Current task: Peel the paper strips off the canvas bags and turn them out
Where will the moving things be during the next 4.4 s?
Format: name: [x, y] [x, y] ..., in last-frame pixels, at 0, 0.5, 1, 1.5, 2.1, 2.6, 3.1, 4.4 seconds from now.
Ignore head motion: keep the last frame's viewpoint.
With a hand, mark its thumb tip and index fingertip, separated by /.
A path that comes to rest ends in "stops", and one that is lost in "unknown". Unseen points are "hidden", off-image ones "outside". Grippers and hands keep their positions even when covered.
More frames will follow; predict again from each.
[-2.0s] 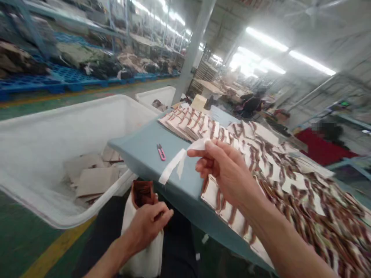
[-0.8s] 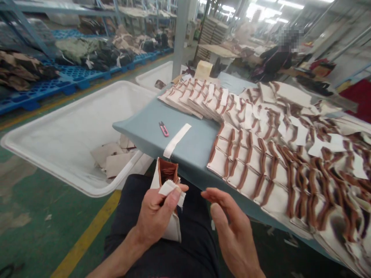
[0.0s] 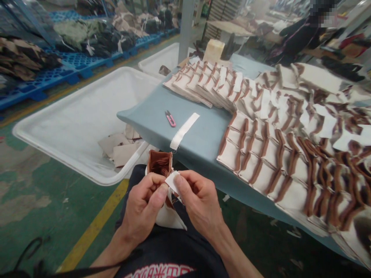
cream canvas bag with brown lining: [164, 193] [160, 199] [154, 196] [151, 198] [148, 195] [125, 207] [133, 196] [163, 205]
white strip: [173, 182] [166, 188] [158, 177] [153, 178] [161, 179] [149, 199] [159, 183] [175, 202]
left hand: [167, 185]/[167, 194] [166, 184]/[153, 201] [163, 184]/[158, 186] [157, 184]/[153, 188] [144, 183]/[145, 198] [139, 240]/[131, 249] [120, 196]/[127, 203] [164, 185]/[166, 205]
right hand: [173, 177]/[167, 184] [175, 182]/[174, 169] [163, 182]/[155, 182] [161, 182]/[152, 182] [162, 178]/[160, 179] [146, 199]/[150, 207] [159, 184]/[162, 196] [176, 196]/[184, 211]

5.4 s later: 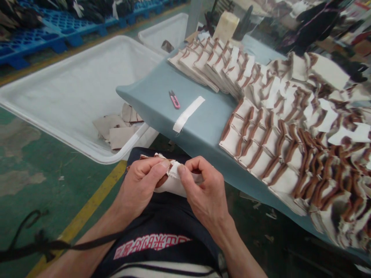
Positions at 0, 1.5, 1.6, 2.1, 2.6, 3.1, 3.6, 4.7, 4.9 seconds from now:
cream canvas bag with brown lining: [168, 179] [170, 195] [170, 195] [169, 200] [167, 197] [168, 194] [168, 195] [166, 205] [164, 206]
white strip: [176, 171] [190, 212] [188, 211] [185, 211] [187, 221] [186, 211] [187, 221] [176, 249] [167, 247]
left hand: [167, 162]/[157, 184] [165, 180]/[172, 194] [165, 179]/[170, 194] [163, 171]/[165, 186] [161, 176]/[170, 184] [157, 176]/[172, 177] [159, 181]/[177, 175] [169, 187]/[146, 206] [159, 185]/[144, 202]
right hand: [182, 166]/[185, 178] [172, 177]/[185, 189] [173, 173]/[183, 187] [182, 158]/[182, 167] [164, 185]/[184, 186] [174, 176]/[181, 184] [181, 182]/[178, 186] [173, 193]/[183, 203] [173, 180]/[180, 200]

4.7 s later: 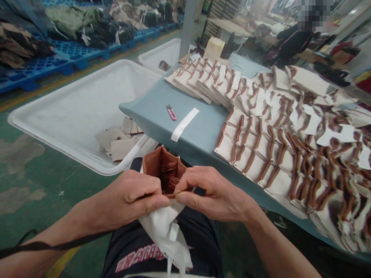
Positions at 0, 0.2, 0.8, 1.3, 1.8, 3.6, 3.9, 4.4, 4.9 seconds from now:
cream canvas bag with brown lining: [165, 207] [164, 208] [161, 201] [160, 196] [177, 204] [156, 215] [163, 215] [168, 212] [169, 212]
white strip: [175, 246] [167, 245] [192, 235] [167, 236] [136, 203] hidden hidden hidden hidden
left hand: [168, 190]/[148, 209] [159, 190]/[146, 207] [173, 212]/[148, 235] [137, 179]/[127, 203] [158, 157]/[158, 167] [143, 182]/[143, 195] [152, 182]/[162, 185] [161, 185]/[165, 191] [160, 197]/[148, 214]
right hand: [171, 195]/[180, 205] [170, 183]/[178, 202] [162, 189]/[171, 202] [186, 177]/[184, 182] [199, 164]/[206, 177] [161, 184]/[165, 188] [166, 183]/[174, 190] [178, 186]/[177, 193] [164, 205]/[181, 213]

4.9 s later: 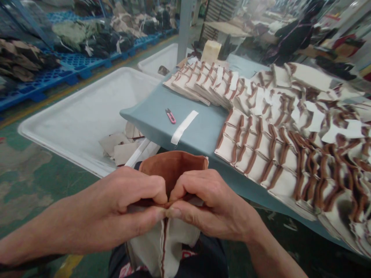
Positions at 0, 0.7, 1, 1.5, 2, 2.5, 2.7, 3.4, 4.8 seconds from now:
cream canvas bag with brown lining: [167, 216] [154, 218] [156, 223] [178, 220] [173, 213] [179, 211] [177, 214] [171, 217] [167, 219]
right hand: [161, 209]/[179, 217] [167, 189]/[185, 190] [177, 185]/[189, 185] [174, 201]/[191, 206] [177, 184]/[183, 189] [188, 178]/[182, 189] [189, 182]/[184, 190] [181, 189]/[180, 195] [173, 198]/[173, 196]

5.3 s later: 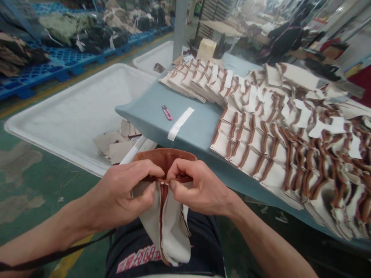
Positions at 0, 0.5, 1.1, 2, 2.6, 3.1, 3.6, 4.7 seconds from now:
cream canvas bag with brown lining: [164, 208] [164, 209] [169, 208] [167, 205] [164, 207] [176, 209] [171, 204] [157, 186]
left hand: [149, 183]/[161, 184] [159, 181]/[155, 194] [159, 191]/[150, 208] [155, 182]/[148, 199] [139, 172]/[127, 188] [181, 187]/[168, 191] [166, 168]/[152, 178] [163, 164]/[157, 180]
right hand: [174, 189]/[173, 187] [178, 183]/[173, 187] [168, 191]/[175, 198] [178, 177]/[183, 185] [187, 178]/[194, 181] [177, 186]/[188, 185] [171, 171]/[180, 173] [166, 170]/[172, 182]

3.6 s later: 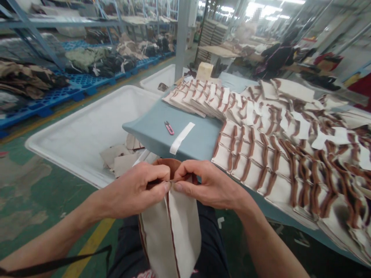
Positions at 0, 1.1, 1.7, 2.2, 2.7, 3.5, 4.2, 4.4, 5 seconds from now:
cream canvas bag with brown lining: [170, 220] [158, 201] [160, 181] [157, 176] [165, 167] [174, 171] [169, 185] [168, 190] [169, 203]
white strip: hidden [136, 173] [132, 162] [134, 167] [140, 162] hidden hidden hidden hidden
white strip: [182, 137] [182, 137] [182, 137] [182, 137] [182, 136] [184, 165] [184, 173] [183, 176] [194, 193]
left hand: [167, 184]/[153, 194] [165, 178]/[159, 195] [163, 164]/[158, 178] [165, 160]/[168, 161] [174, 151]/[177, 156] [175, 152]/[179, 161] [182, 186]/[173, 202] [182, 189]/[174, 208] [169, 183]/[174, 196]
right hand: [171, 186]/[180, 189] [168, 185]/[173, 197] [168, 166]/[171, 173] [180, 151]/[177, 149] [183, 146]/[183, 154] [194, 174]/[194, 183] [181, 173]/[178, 181] [181, 176]/[178, 186] [190, 177]/[191, 192]

